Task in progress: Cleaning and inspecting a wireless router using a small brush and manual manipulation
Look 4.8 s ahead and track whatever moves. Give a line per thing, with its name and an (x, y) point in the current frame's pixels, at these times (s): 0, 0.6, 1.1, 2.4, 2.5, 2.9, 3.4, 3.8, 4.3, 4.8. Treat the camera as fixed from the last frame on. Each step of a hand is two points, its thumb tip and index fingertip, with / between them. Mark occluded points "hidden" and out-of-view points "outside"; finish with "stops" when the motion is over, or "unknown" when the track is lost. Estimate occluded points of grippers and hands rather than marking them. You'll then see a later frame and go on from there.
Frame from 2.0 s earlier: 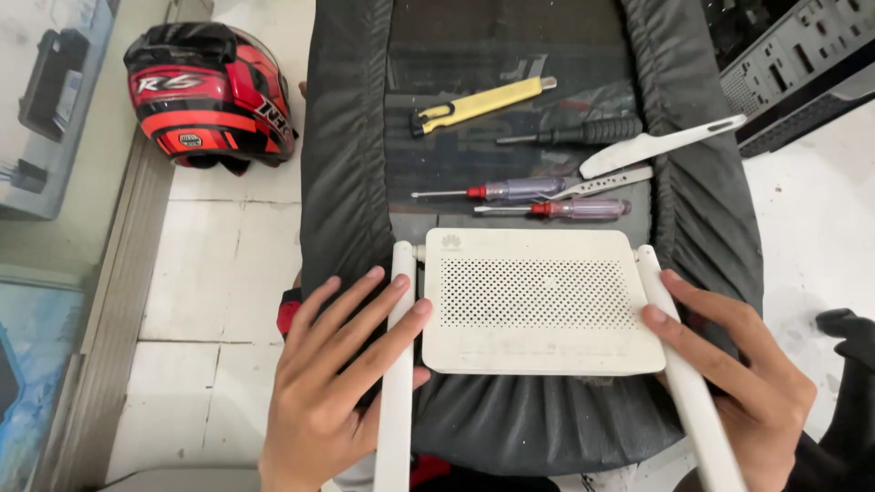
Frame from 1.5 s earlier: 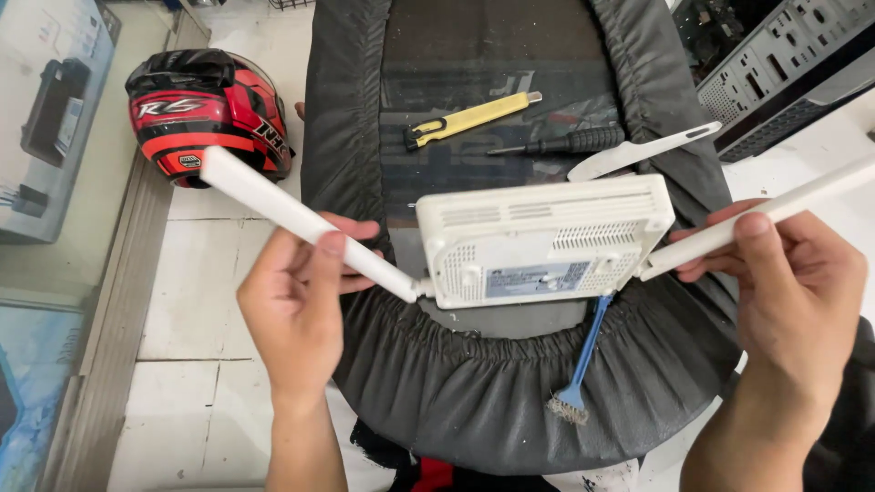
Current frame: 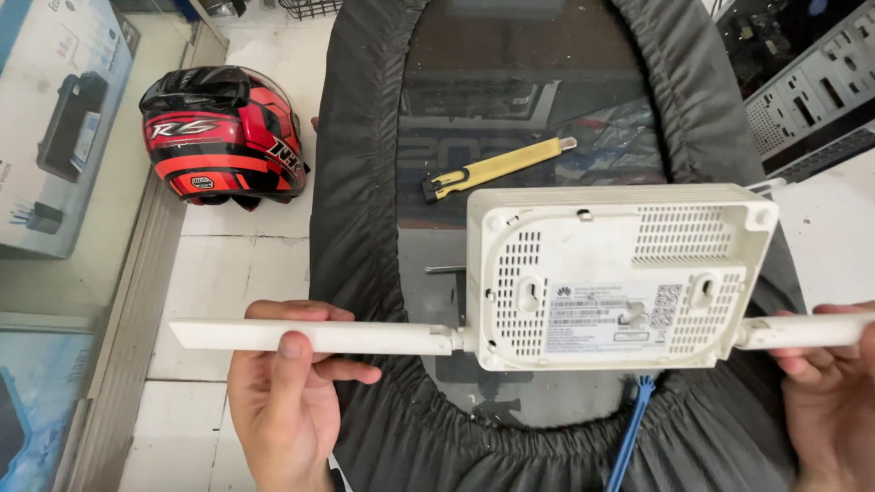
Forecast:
white wireless router: (615, 279) (632, 280) (629, 275) (603, 291) (593, 298) (531, 353) (572, 411) outside outside (673, 467)
left hand: (292, 338)/(323, 318) (306, 334)/(323, 313) (302, 342)/(322, 319) (338, 353)/(325, 330) (334, 352)/(317, 331) (399, 363)/(404, 282) (448, 305)/(459, 279) (468, 325)/(517, 335) outside/(436, 364) (495, 453)/(510, 388)
right hand: (871, 328)/(823, 316) (807, 360)/(801, 330) (807, 353)/(829, 303) outside/(826, 320) (872, 329)/(820, 324) (813, 298)/(771, 309) (765, 324)/(734, 306) outside/(789, 431) (809, 490)/(790, 399) (789, 461)/(740, 373)

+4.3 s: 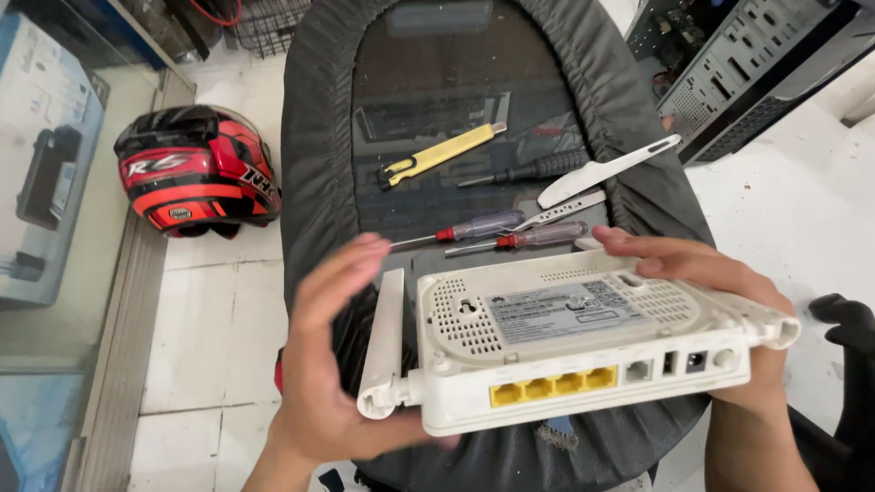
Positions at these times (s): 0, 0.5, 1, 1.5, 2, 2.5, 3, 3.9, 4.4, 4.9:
white wireless router: (574, 339) (554, 325) (551, 325) (551, 320) (546, 325) (535, 314) (502, 306) (515, 308) stops
left hand: (450, 431)/(368, 266) (428, 340)/(438, 295) (432, 339)/(434, 293) (428, 339)/(439, 293) (428, 336)/(436, 292) (403, 335)/(420, 278) (395, 324)/(385, 270) stops
right hand: (664, 333)/(649, 274) (651, 316)/(623, 268) (655, 365)/(726, 299) (666, 371)/(689, 348) (662, 366)/(682, 356) (667, 351)/(697, 333) (651, 340)/(681, 309) (641, 332)/(723, 354) (645, 341)/(671, 317) (654, 347)/(663, 316)

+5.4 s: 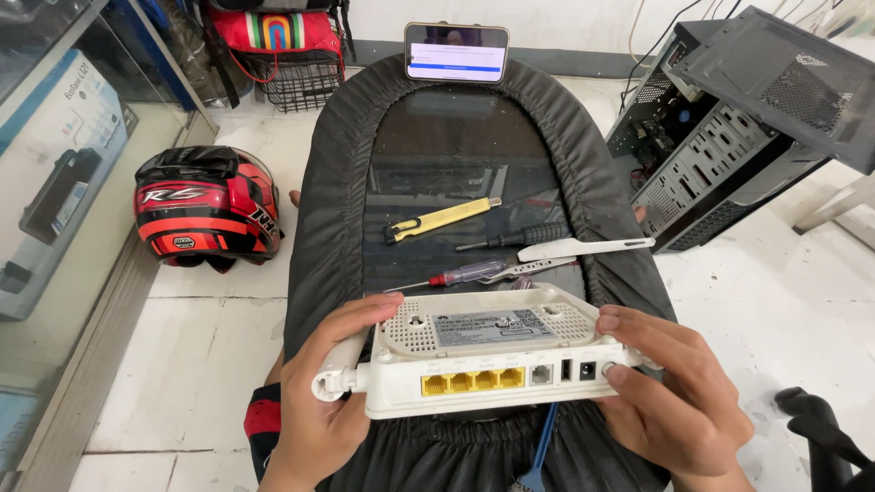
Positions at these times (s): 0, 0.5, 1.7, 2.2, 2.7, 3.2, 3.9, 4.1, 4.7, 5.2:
white wireless router: (492, 351) (494, 350) (476, 396) (469, 391) (462, 394) (462, 393) (453, 406) (461, 378) (466, 393) (457, 393)
flathead screwdriver with clear pink handle: (507, 299) (507, 299) (507, 299) (507, 299) (507, 299) (507, 299) (512, 256) (520, 271) (505, 220) (498, 227)
left hand: (383, 361)/(390, 311) (385, 362)/(391, 312) (427, 483)/(412, 333) (423, 472)/(398, 322) (416, 480)/(389, 326) (432, 466)/(416, 328) (437, 479)/(401, 353) (452, 444)/(410, 333) (453, 471)/(416, 344) (445, 465)/(404, 356)
right hand: (603, 391)/(623, 368) (605, 396)/(617, 373) (611, 398)/(622, 361) (628, 353)/(626, 354) (612, 325)/(614, 295) (537, 291)/(514, 288) (515, 278)/(512, 261) (533, 291)/(524, 269) (523, 226)/(509, 211) (556, 210)/(537, 180)

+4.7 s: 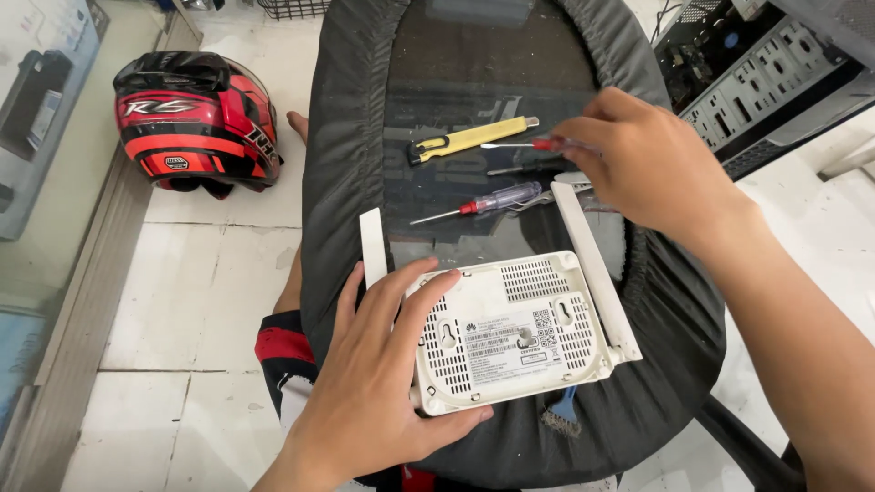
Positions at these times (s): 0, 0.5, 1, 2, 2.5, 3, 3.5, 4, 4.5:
left hand: (489, 410)/(455, 278) (480, 403)/(445, 291) (483, 388)/(441, 325) (485, 386)/(429, 323) (487, 389)/(431, 324) (481, 389)/(429, 326) (480, 390)/(430, 322) (482, 391)/(433, 332) (480, 389)/(437, 343)
right hand: (571, 150)/(555, 131) (619, 129)/(601, 91) (662, 244)/(681, 180) (657, 247)/(655, 218) stops

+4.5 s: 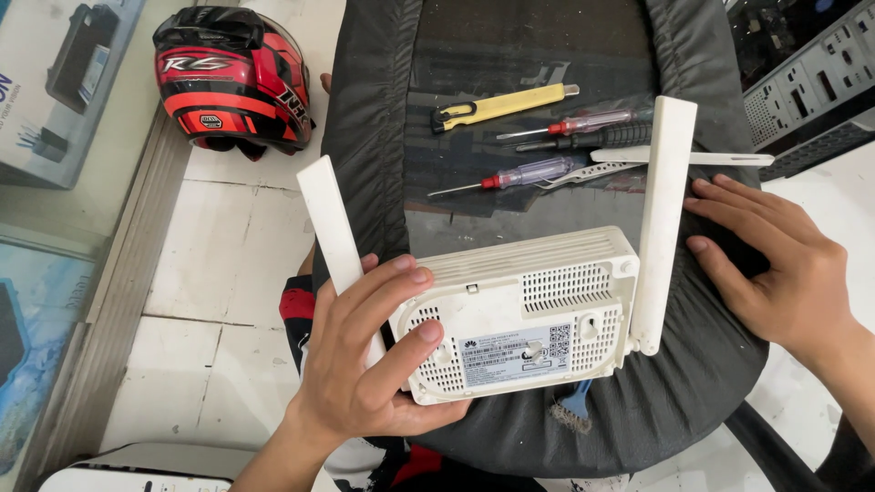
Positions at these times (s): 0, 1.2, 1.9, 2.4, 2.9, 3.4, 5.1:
white wireless router: (517, 317) (498, 405) (482, 313) (480, 292) (521, 311) stops
small blue brush: (576, 402) (576, 402) (576, 402) (602, 382) (679, 252) (702, 229) (664, 242)
left hand: (479, 381)/(432, 332) (430, 424)/(361, 339) (474, 403)/(393, 369) (469, 369)/(402, 290) (499, 387)/(453, 279) (495, 428)/(440, 236) (308, 430)/(243, 387)
right hand: (695, 236)/(694, 207) (704, 243)/(705, 207) (705, 251)/(700, 230) (641, 381)/(625, 354) (725, 286)/(698, 243) (734, 250)/(708, 217) unknown

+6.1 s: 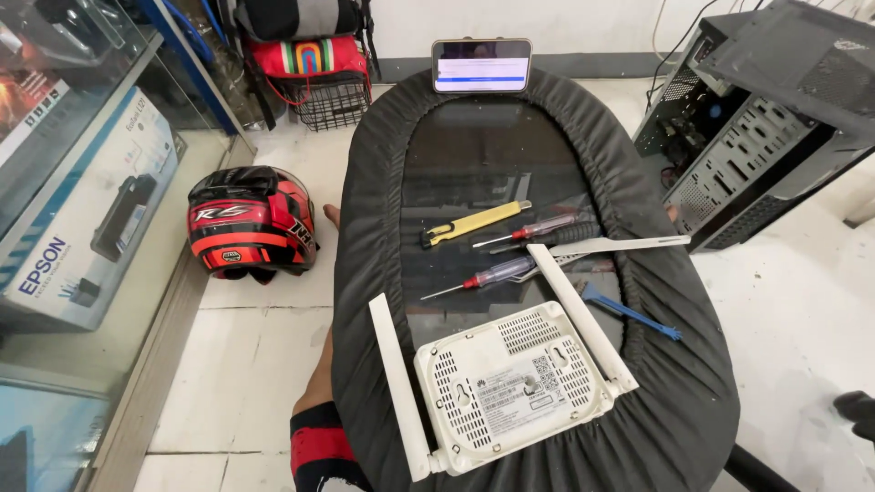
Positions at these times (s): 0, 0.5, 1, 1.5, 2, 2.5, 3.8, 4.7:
small blue brush: (626, 310) (626, 310) (612, 300) (610, 328) (587, 305) (492, 360) (505, 435) (587, 448)

